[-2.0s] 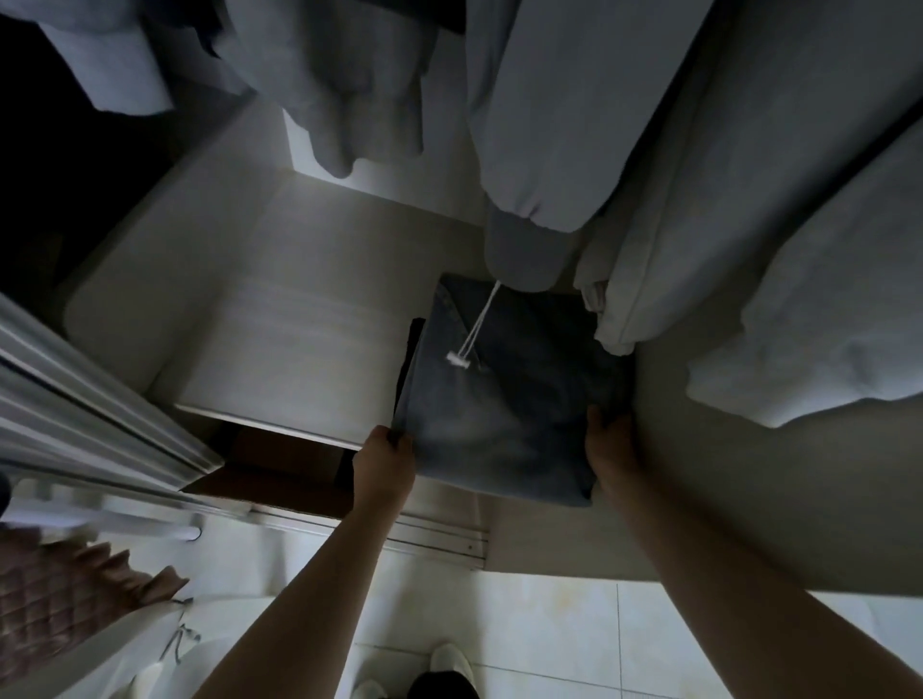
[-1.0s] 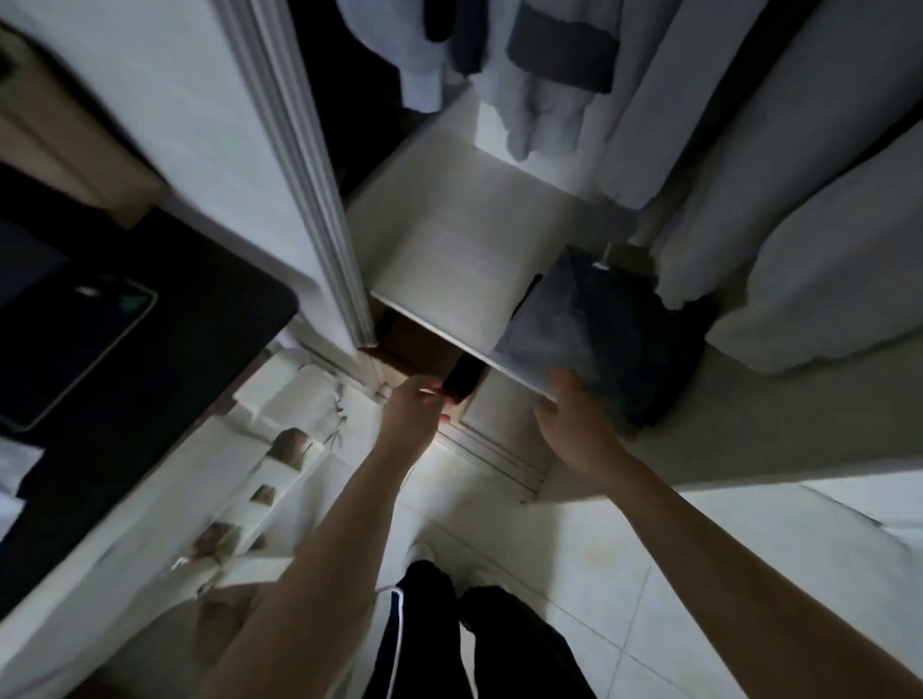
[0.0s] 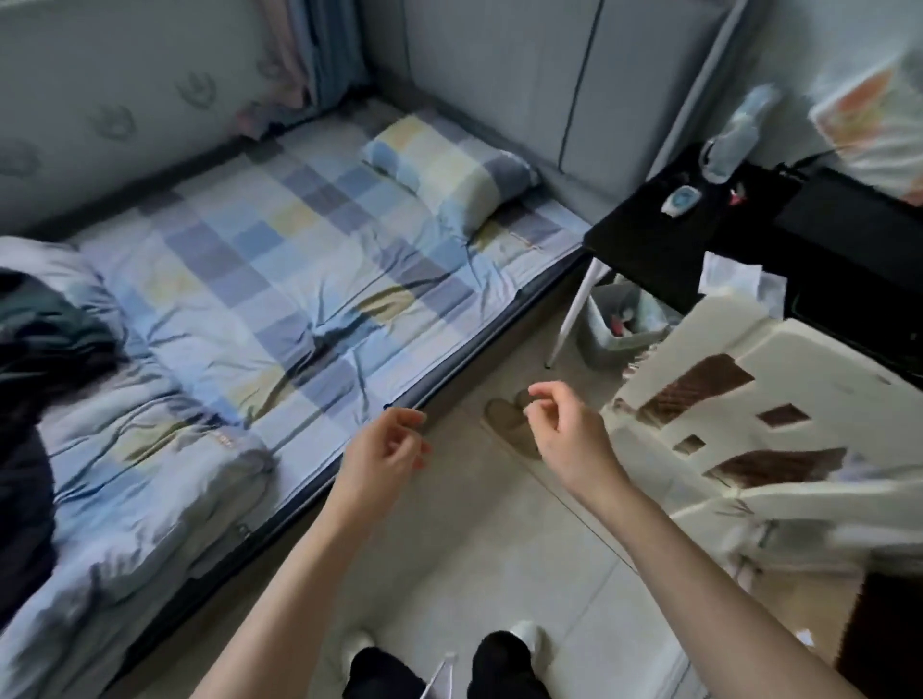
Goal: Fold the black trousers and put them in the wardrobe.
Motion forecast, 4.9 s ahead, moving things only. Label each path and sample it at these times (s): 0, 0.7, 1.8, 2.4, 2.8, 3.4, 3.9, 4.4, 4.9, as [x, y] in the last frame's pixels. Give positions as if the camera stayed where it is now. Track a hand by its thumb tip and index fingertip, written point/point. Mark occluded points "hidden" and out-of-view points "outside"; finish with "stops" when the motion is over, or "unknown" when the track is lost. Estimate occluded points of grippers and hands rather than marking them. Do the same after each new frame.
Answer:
black trousers: [20, 504] [20, 504] [18, 476] [51, 451] [32, 447] outside outside outside [2, 428]
dark green shorts: [43, 339] [43, 339] [43, 339] [43, 339] [43, 339] outside [31, 432] stops
left hand: [409, 436]/[426, 424] outside outside outside outside outside outside outside outside
right hand: [535, 402]/[529, 388] [29, 446]/[42, 436] [21, 425]/[28, 433] outside/[12, 442] outside [40, 410]/[47, 440] outside outside outside

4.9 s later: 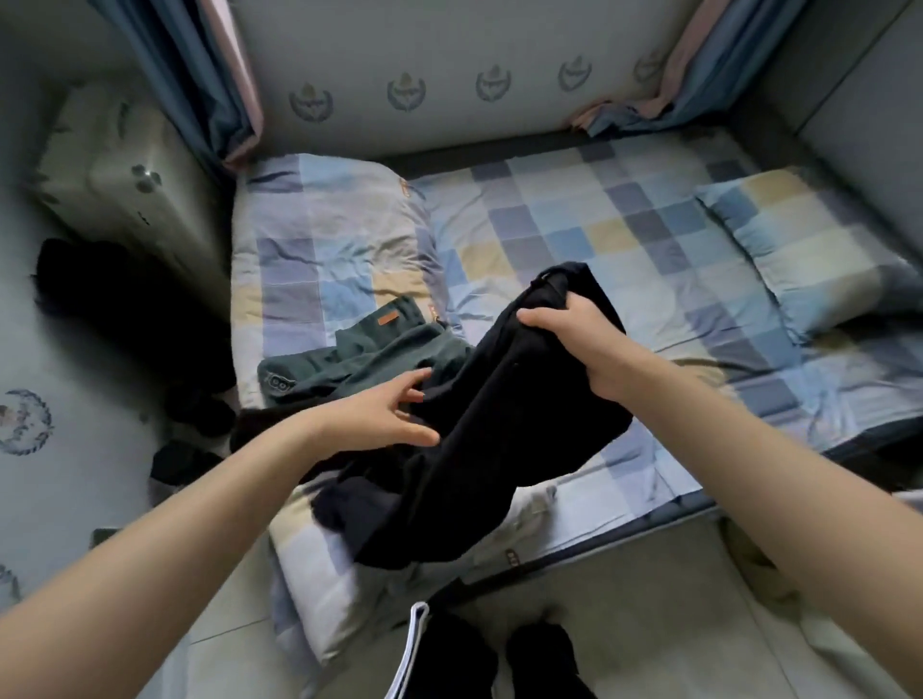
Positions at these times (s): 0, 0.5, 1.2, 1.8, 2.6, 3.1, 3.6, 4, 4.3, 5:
black trousers: [483, 425] [581, 422] [902, 518] outside outside outside outside outside outside outside
left hand: [439, 443]/[432, 375] [651, 411]/[647, 371] outside unknown
right hand: [515, 313]/[517, 308] [726, 330]/[702, 343] outside outside unknown

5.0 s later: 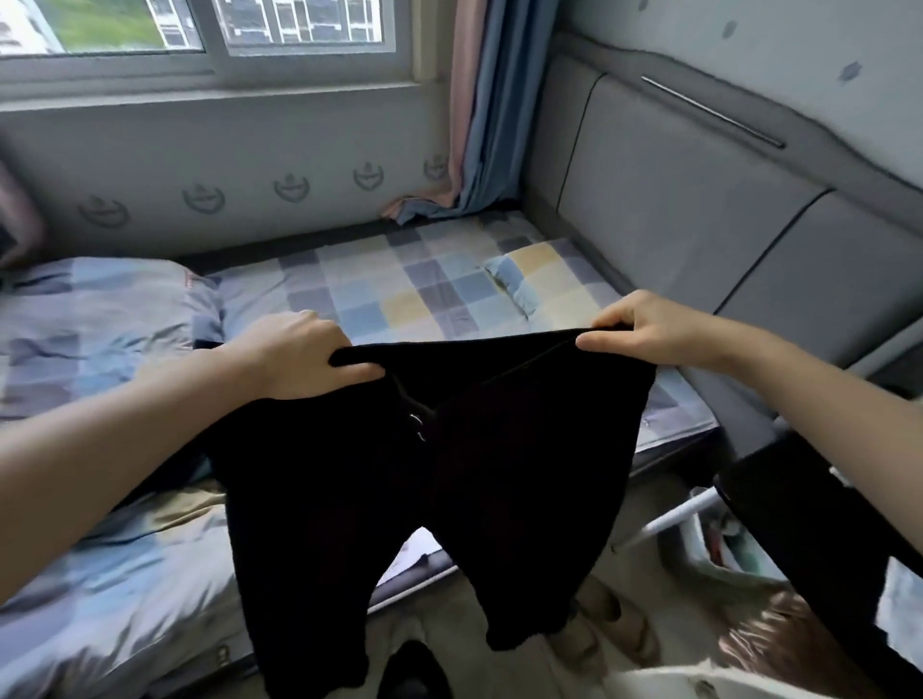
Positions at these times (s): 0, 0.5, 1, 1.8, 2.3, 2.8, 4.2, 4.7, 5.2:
black trousers: [425, 483] [391, 368] [391, 368] [401, 398] [383, 395] [323, 423] [301, 440] [315, 470] [314, 501]
left hand: [384, 368]/[344, 363] [324, 256]/[308, 231] [413, 405]/[412, 397] [477, 430]/[468, 429] [432, 426]/[432, 414] [308, 452]/[286, 456] [305, 499]/[305, 521] [297, 566]/[295, 562] [274, 633]/[280, 619]
right hand: [579, 341]/[607, 354] [471, 259]/[473, 244] [477, 373]/[477, 374] [444, 376]/[446, 382] [420, 359]/[422, 354] [310, 365]/[324, 360] [334, 456]/[328, 451] [377, 548]/[378, 543] [291, 662]/[294, 640]

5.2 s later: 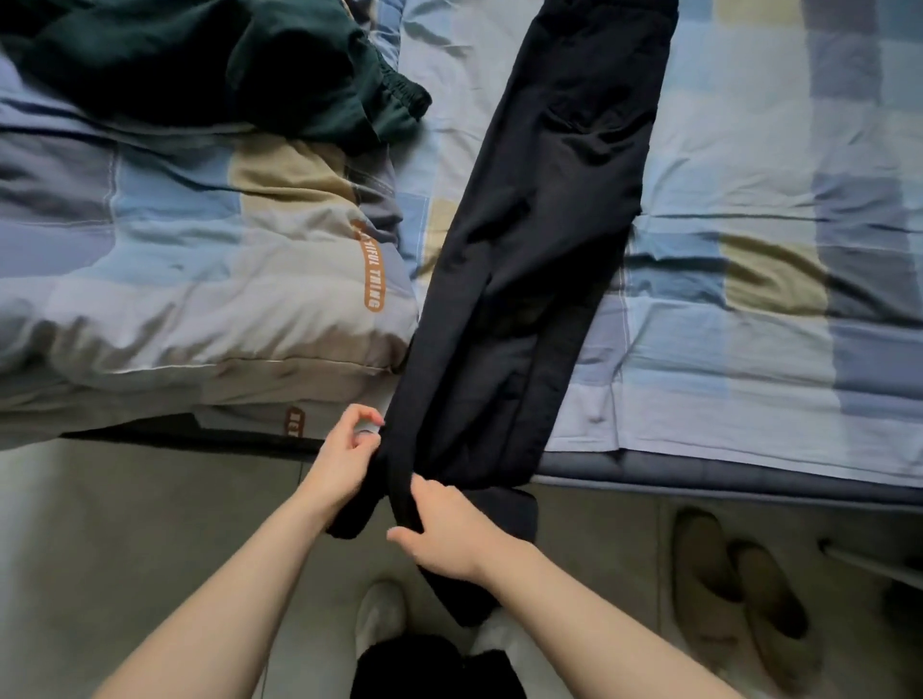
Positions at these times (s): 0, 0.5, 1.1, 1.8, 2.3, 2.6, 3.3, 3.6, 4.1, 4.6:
black trousers: [526, 274] [512, 292] [498, 320] [516, 304] [510, 306] [513, 308] [503, 346] [500, 367] [499, 375] [505, 365]
left hand: [372, 442]/[388, 431] [376, 462]/[378, 454] [362, 472]/[377, 478] [388, 451]/[374, 444] [375, 431]/[367, 442] [392, 448]/[380, 439] [374, 496]/[370, 455] [364, 586]/[351, 560] [317, 615]/[302, 642] [308, 631]/[303, 623]
right hand: [391, 519]/[401, 477] [518, 495]/[514, 495] [529, 423]/[487, 421] [515, 504]/[513, 489] [522, 515]/[511, 512] [500, 513]/[517, 500] [521, 556]/[524, 520] [521, 606]/[508, 575] [512, 625]/[489, 635] [535, 683]/[570, 630]

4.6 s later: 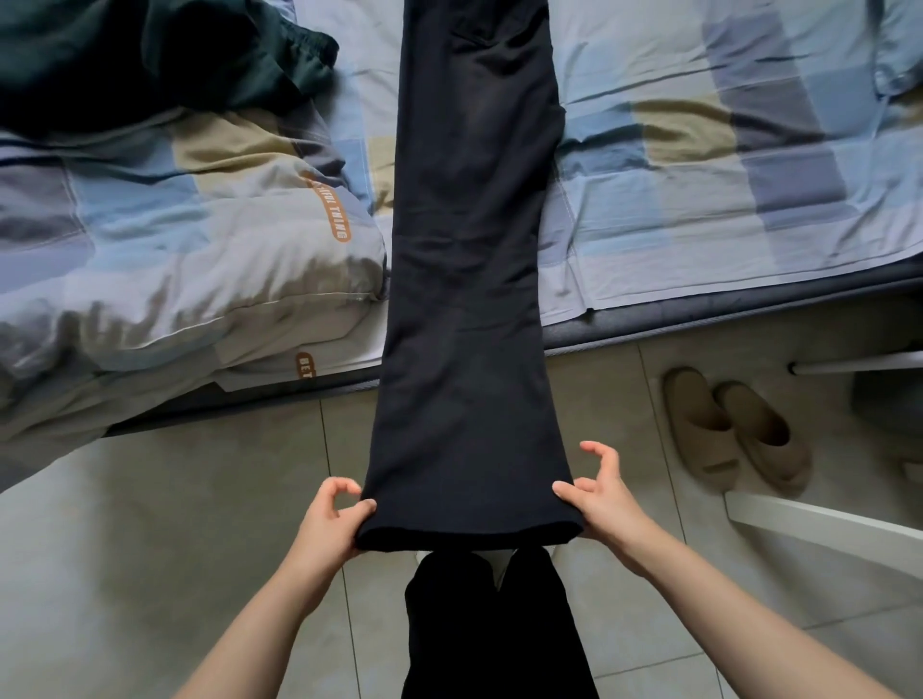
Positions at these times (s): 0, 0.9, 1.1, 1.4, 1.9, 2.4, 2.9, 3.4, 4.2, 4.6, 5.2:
black trousers: [469, 259] [480, 115] [480, 115] [479, 110] [497, 120] [490, 145] [493, 178] [486, 177] [484, 90] stops
left hand: [368, 504]/[362, 498] [399, 155]/[391, 157] [425, 275]/[407, 273] [409, 284]/[408, 293] [445, 322]/[425, 331] [446, 340]/[422, 333] [448, 311]/[443, 318] [448, 297]/[450, 299] [404, 46]/[435, 53] [431, 90]/[411, 96] [434, 136]/[438, 144]
right hand: [557, 487]/[575, 444] [580, 165]/[571, 175] [536, 250]/[538, 262] [523, 294]/[527, 310] [569, 298]/[561, 306] [582, 236]/[581, 235] [550, 130]/[550, 144] [528, 179]/[525, 156] [556, 138]/[540, 153] [569, 42]/[552, 59] [541, 112]/[542, 130]

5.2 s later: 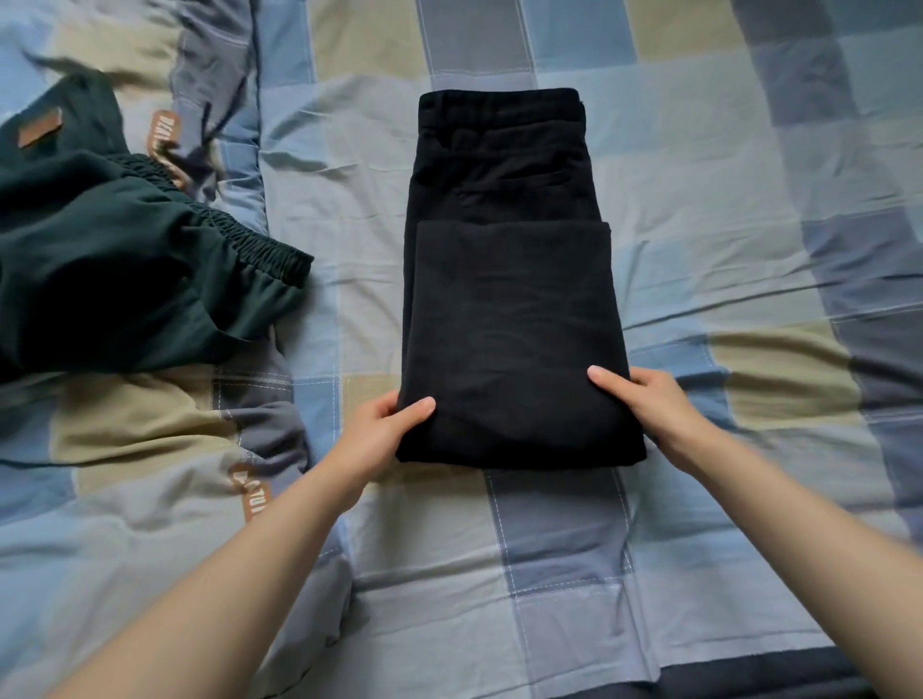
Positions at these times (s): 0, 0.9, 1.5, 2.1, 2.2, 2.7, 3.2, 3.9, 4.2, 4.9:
black trousers: [512, 295] [511, 431] [576, 667] [536, 392] [537, 391] [546, 413] [784, 669] hidden hidden hidden
left hand: [432, 400]/[437, 401] [413, 582]/[403, 609] outside [465, 417]/[448, 411] [457, 411]/[434, 412] [478, 406]/[456, 407] outside/[550, 602] unknown
right hand: [588, 371]/[586, 382] [634, 572]/[628, 561] outside [631, 384]/[653, 401] [609, 401]/[616, 417] [654, 385]/[626, 424] outside unknown

